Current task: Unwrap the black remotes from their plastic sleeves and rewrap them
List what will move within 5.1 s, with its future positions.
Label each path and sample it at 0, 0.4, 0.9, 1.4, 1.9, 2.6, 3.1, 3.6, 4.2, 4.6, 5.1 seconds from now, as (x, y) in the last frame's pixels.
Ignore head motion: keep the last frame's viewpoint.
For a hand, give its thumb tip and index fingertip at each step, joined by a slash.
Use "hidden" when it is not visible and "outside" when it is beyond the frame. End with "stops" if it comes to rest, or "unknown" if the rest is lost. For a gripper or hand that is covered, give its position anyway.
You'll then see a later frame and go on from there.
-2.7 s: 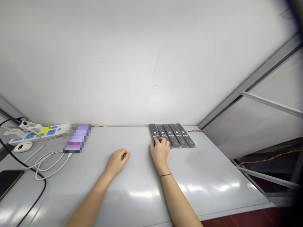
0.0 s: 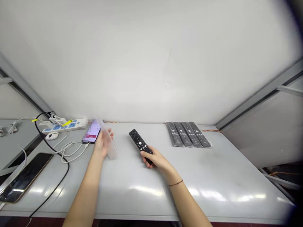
black remote control: (141, 146) (142, 145) (143, 145) (143, 144) (144, 141) (144, 142) (139, 144) (137, 145) (139, 141) (141, 139) (134, 129)
clear plastic sleeve: (107, 139) (116, 149) (117, 143) (116, 141) (113, 140) (116, 140) (117, 134) stops
left hand: (104, 132)/(108, 129) (118, 137)/(117, 131) (122, 136)/(122, 130) (121, 134)/(121, 128) (129, 133)/(128, 127) (123, 137)/(122, 131) (130, 131)/(135, 128) (130, 131)/(128, 125) (137, 138)/(141, 138) (141, 141)/(143, 139) (136, 130)/(135, 130)
right hand: (140, 152)/(143, 153) (142, 151)/(144, 151) (142, 150)/(144, 151) (143, 149)/(144, 150) (148, 141)/(143, 148) (150, 140)/(141, 147) (143, 144)/(136, 152) (142, 149)/(133, 152) (139, 147)/(134, 150) (140, 144)/(136, 143) (142, 148)/(141, 145)

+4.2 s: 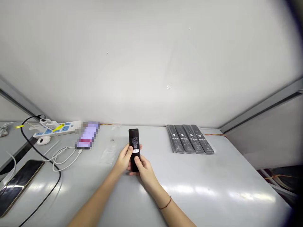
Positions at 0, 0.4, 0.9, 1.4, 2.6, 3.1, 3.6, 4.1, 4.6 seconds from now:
black remote control: (135, 149) (137, 148) (128, 137) (127, 141) (123, 141) (122, 140) (121, 139) stops
black battery cover: (135, 164) (136, 162) (137, 161) (138, 160) (137, 161) (137, 161) (134, 164) (118, 167) (115, 160)
left hand: (132, 146)/(137, 145) (137, 149)/(139, 146) (131, 136)/(132, 135) (129, 138)/(128, 135) (123, 150)/(123, 152) (121, 149)/(122, 151) (123, 149)/(123, 147) (116, 141)/(119, 135) (116, 141)/(119, 135)
right hand: (134, 156)/(130, 157) (136, 154)/(131, 151) (137, 157)/(137, 152) (139, 158)/(138, 152) (139, 159)/(137, 154) (138, 159)/(137, 154) (134, 162)/(132, 156) (122, 172)/(119, 159) (117, 165)/(118, 152)

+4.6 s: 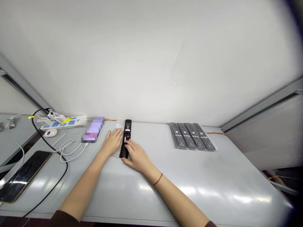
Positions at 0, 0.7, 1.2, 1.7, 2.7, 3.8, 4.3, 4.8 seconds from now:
black remote control: (178, 136) (178, 136) (179, 134) (163, 138) (141, 148) (136, 151) (143, 147) (145, 147)
clear plastic sleeve: (178, 136) (178, 136) (179, 134) (162, 139) (138, 134) (116, 123) (110, 138) (115, 137)
left hand: (121, 137)/(124, 131) (121, 136)/(124, 131) (125, 137)/(129, 132) (144, 142)/(146, 140) (132, 129)/(135, 124) (108, 115)/(111, 114) (114, 122)/(114, 123) (120, 126)/(117, 122)
right hand: (124, 159)/(124, 147) (123, 161)/(123, 146) (177, 143)/(182, 141) (160, 138)/(161, 139) (139, 158)/(136, 155) (136, 160)/(137, 159) (144, 150)/(143, 151) (145, 149)/(144, 151)

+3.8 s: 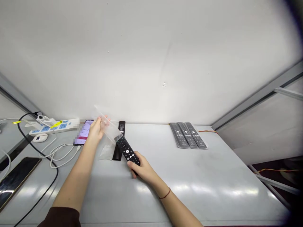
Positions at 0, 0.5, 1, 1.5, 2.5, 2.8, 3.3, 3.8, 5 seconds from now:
black remote control: (128, 152) (136, 148) (137, 148) (136, 147) (136, 148) (137, 148) (135, 148) (135, 151) (140, 140)
clear plastic sleeve: (108, 125) (103, 140) (108, 139) (109, 143) (110, 141) stops
left hand: (101, 118)/(104, 116) (107, 124)/(107, 125) (113, 128)/(111, 124) (112, 129)/(112, 122) (116, 132)/(118, 126) (116, 130)/(118, 125) (127, 130)/(134, 128) (129, 133)/(127, 126) (141, 141)/(141, 137)
right hand: (128, 162)/(130, 160) (136, 151)/(136, 152) (137, 150)/(137, 152) (137, 150)/(137, 152) (137, 150)/(137, 152) (138, 148)/(137, 152) (140, 148)/(132, 154) (136, 157)/(133, 156) (140, 147)/(136, 147)

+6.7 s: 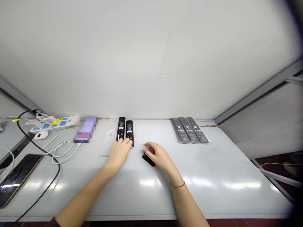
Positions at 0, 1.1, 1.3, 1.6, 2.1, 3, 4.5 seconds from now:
black remote control: (180, 131) (180, 131) (180, 131) (180, 131) (180, 131) (179, 130) (145, 132)
clear plastic sleeve: (180, 131) (180, 131) (180, 131) (180, 131) (180, 131) (179, 130) (144, 136)
black battery cover: (149, 159) (141, 159) (137, 159) (134, 158) (126, 150) stops
left hand: (131, 146)/(131, 147) (117, 147)/(117, 142) (117, 154)/(118, 147) (118, 154)/(120, 147) (118, 155)/(120, 147) (120, 156)/(122, 144) (141, 128)/(145, 127)
right hand: (145, 149)/(144, 147) (137, 153)/(137, 152) (133, 160)/(137, 158) (137, 167)/(132, 160) (128, 158)/(125, 147) (176, 138)/(182, 135) (138, 153)/(137, 148)

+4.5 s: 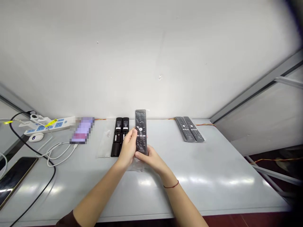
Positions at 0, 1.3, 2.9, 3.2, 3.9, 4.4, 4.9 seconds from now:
black remote control: (141, 132) (129, 144) (139, 141) (138, 141) (138, 140) (135, 140) (136, 138)
clear plastic sleeve: (141, 136) (110, 115) hidden (106, 140) (106, 138) stops
left hand: (137, 128)/(141, 127) (110, 118)/(113, 113) unknown
right hand: (135, 153)/(134, 148) (129, 160)/(129, 157) (135, 150)/(134, 148) (135, 150)/(135, 148) (136, 148)/(134, 148) (141, 142)/(132, 150) (135, 148)/(137, 146)

